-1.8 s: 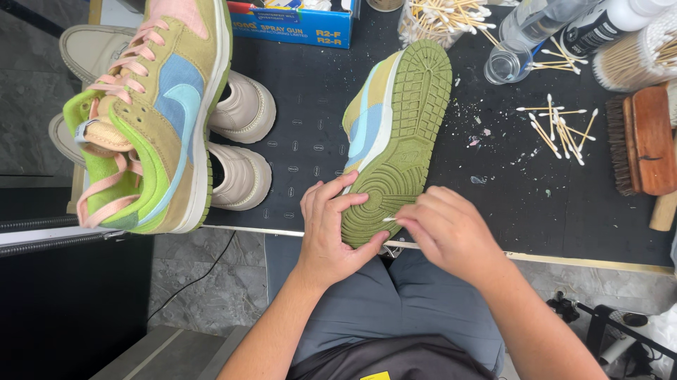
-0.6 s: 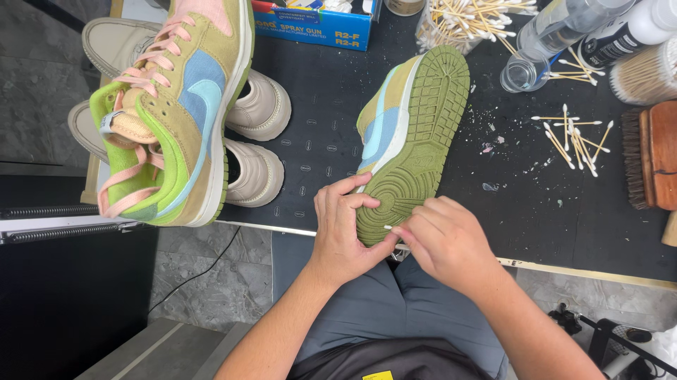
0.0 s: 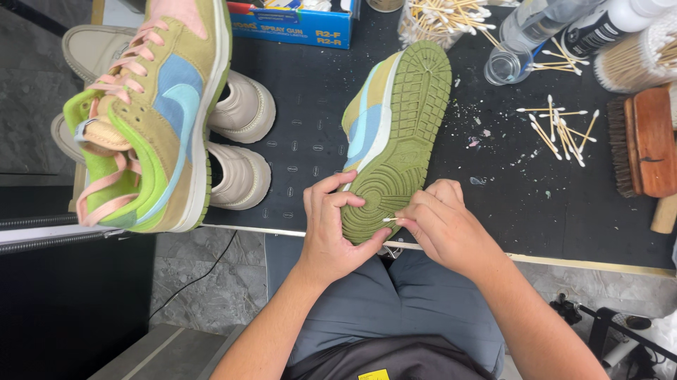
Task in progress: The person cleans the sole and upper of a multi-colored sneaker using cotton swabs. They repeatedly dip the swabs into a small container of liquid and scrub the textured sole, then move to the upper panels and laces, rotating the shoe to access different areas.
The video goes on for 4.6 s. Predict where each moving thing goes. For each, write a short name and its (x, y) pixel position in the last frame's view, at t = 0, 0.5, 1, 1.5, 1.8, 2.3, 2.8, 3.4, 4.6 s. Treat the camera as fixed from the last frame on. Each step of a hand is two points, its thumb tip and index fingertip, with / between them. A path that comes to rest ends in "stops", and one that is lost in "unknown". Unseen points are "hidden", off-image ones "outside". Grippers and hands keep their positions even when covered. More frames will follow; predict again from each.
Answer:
multi-colored sneaker with green sole: (398, 141) (393, 144) (389, 145) (374, 140) (420, 139) (402, 138) (391, 136) stops
wooden cotton swab: (401, 220) (395, 222) (433, 212) (445, 202) (472, 202) (549, 65) (518, 61) (502, 171) (469, 204)
left hand: (385, 230)/(358, 199) (386, 236)/(355, 200) (381, 241)/(372, 210) (382, 175)/(377, 148) (428, 147)/(424, 142) (396, 140)/(391, 137) (396, 149)/(394, 145) (400, 154)/(395, 152) (397, 154)/(391, 155)
right hand: (400, 228)/(403, 220) (392, 232)/(393, 222) (430, 214)/(437, 210) (451, 198)/(442, 201) (480, 200)/(472, 201) (536, 64)/(545, 66) (506, 62)/(513, 65) (503, 169)/(500, 169) (459, 204)/(464, 199)

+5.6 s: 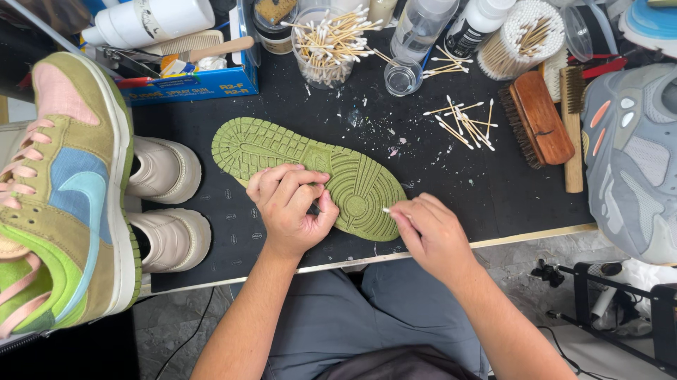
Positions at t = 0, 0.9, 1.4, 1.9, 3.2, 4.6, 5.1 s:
wooden cotton swab: (400, 212) (403, 215) (407, 216) (401, 225) (401, 232) (367, 194) (367, 172)
right hand: (394, 215)/(396, 209) (394, 221)/(401, 218) (400, 220)/(400, 213) (396, 227)/(398, 223) (394, 229)/(399, 228) (362, 199)/(360, 190) (374, 184)/(356, 173)

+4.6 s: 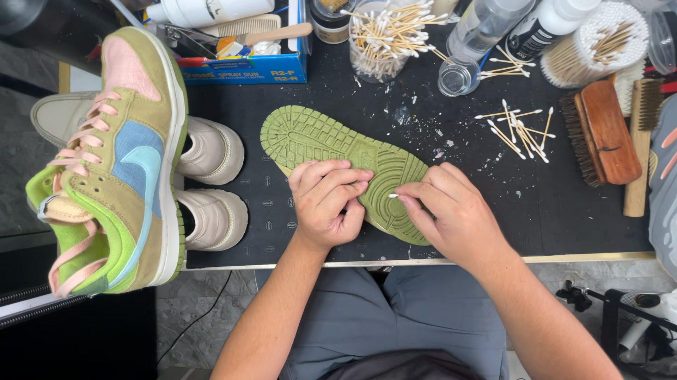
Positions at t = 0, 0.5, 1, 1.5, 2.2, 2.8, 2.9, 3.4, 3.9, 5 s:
wooden cotton swab: (407, 196) (410, 174) (416, 178) (390, 189) (383, 209) (382, 192) (383, 194) (384, 208) (407, 179) (480, 169)
right hand: (401, 200)/(401, 192) (415, 187)/(398, 174) (414, 182)/(411, 175) (388, 199)/(383, 192) (388, 218)/(382, 204) (391, 207)/(382, 191) (393, 211)/(381, 191) (394, 216)/(382, 204) (406, 186)/(409, 179) (479, 165)/(477, 167)

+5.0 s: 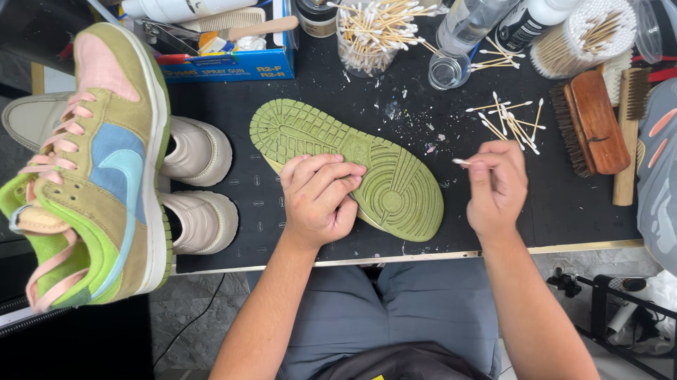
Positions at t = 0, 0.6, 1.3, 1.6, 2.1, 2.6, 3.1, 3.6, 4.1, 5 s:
multi-colored sneaker with green sole: (347, 167) (339, 181) (331, 188) (336, 184) (333, 186) (341, 183) (344, 189) (344, 190) (339, 190) (336, 198)
wooden cotton swab: (473, 164) (488, 160) (483, 153) (484, 154) (489, 152) (473, 177) (491, 173) (498, 174) (432, 48) hidden
left hand: (346, 187)/(353, 185) (335, 204)/(349, 172) (334, 219)/(329, 149) (342, 218)/(332, 157) (313, 230)/(297, 152) (290, 216)/(280, 221) (304, 229)/(264, 223) (309, 235)/(257, 184) (305, 242)/(246, 176) (309, 245)/(254, 187)
right hand: (473, 160)/(470, 161) (494, 155)/(484, 160) (488, 150)/(482, 153) (484, 150)/(480, 153) (493, 149)/(483, 157) (434, 181)/(467, 175) (442, 187)/(479, 176) (449, 187)/(482, 177) (437, 66)/(429, 56) (518, 166)/(523, 158)

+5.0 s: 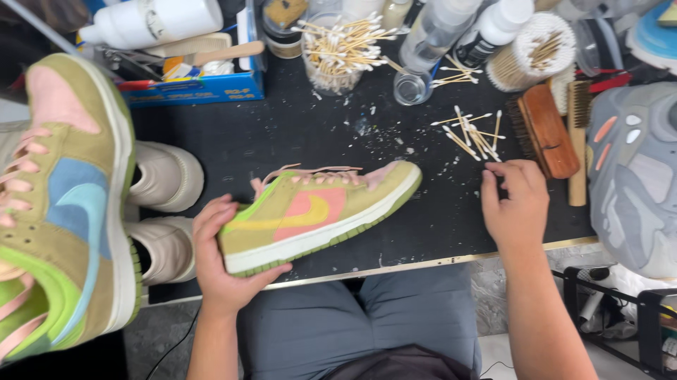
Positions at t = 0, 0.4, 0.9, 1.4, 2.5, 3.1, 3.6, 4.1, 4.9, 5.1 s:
multi-colored sneaker with green sole: (315, 216) (294, 206) (298, 199) (298, 200) (315, 190) stops
wooden cotton swab: hidden (459, 139) (459, 143) (433, 84) (362, 219) (355, 221) (351, 229) (351, 221) (351, 224) (355, 217)
left hand: (291, 265)/(231, 211) (300, 261)/(211, 247) (299, 255)/(222, 240) (296, 262)/(226, 239) (319, 231)/(282, 202) (320, 231)/(283, 205) (320, 232)/(283, 205) (321, 233)/(283, 206) (301, 225)/(282, 206) (300, 224)/(284, 205)
right hand: (486, 174)/(490, 166) (469, 159)/(477, 160) (465, 158)/(464, 146) (433, 84)/(437, 82) (363, 224)/(365, 216) (360, 227)/(356, 222) (356, 235)/(352, 230) (361, 224)/(357, 224) (352, 228)/(353, 233) (355, 218)/(359, 226)

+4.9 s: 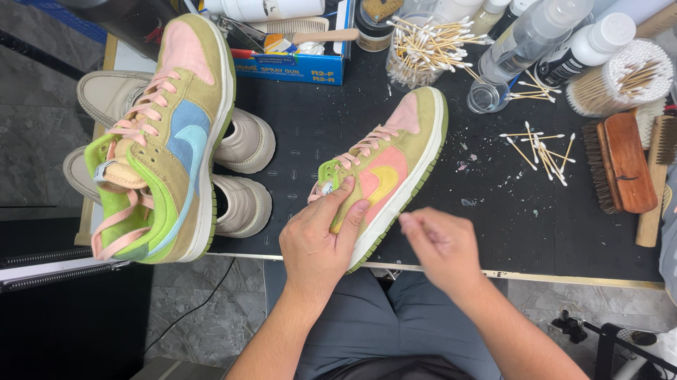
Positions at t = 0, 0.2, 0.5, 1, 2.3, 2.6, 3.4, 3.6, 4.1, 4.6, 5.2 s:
wooden cotton swab: (404, 216) (408, 211) (406, 211) (404, 215) (401, 218) (402, 217) (503, 102) (510, 108) (416, 223) (406, 231) (486, 139)
right hand: (405, 220)/(404, 225) (409, 212)/(410, 220) (408, 214)/(408, 221) (406, 217)/(409, 223) (399, 220)/(403, 231) (404, 216)/(409, 228) (496, 101)/(501, 101) (506, 110)/(510, 113) (415, 225)/(418, 221) (402, 227)/(405, 237) (499, 133)/(494, 133)

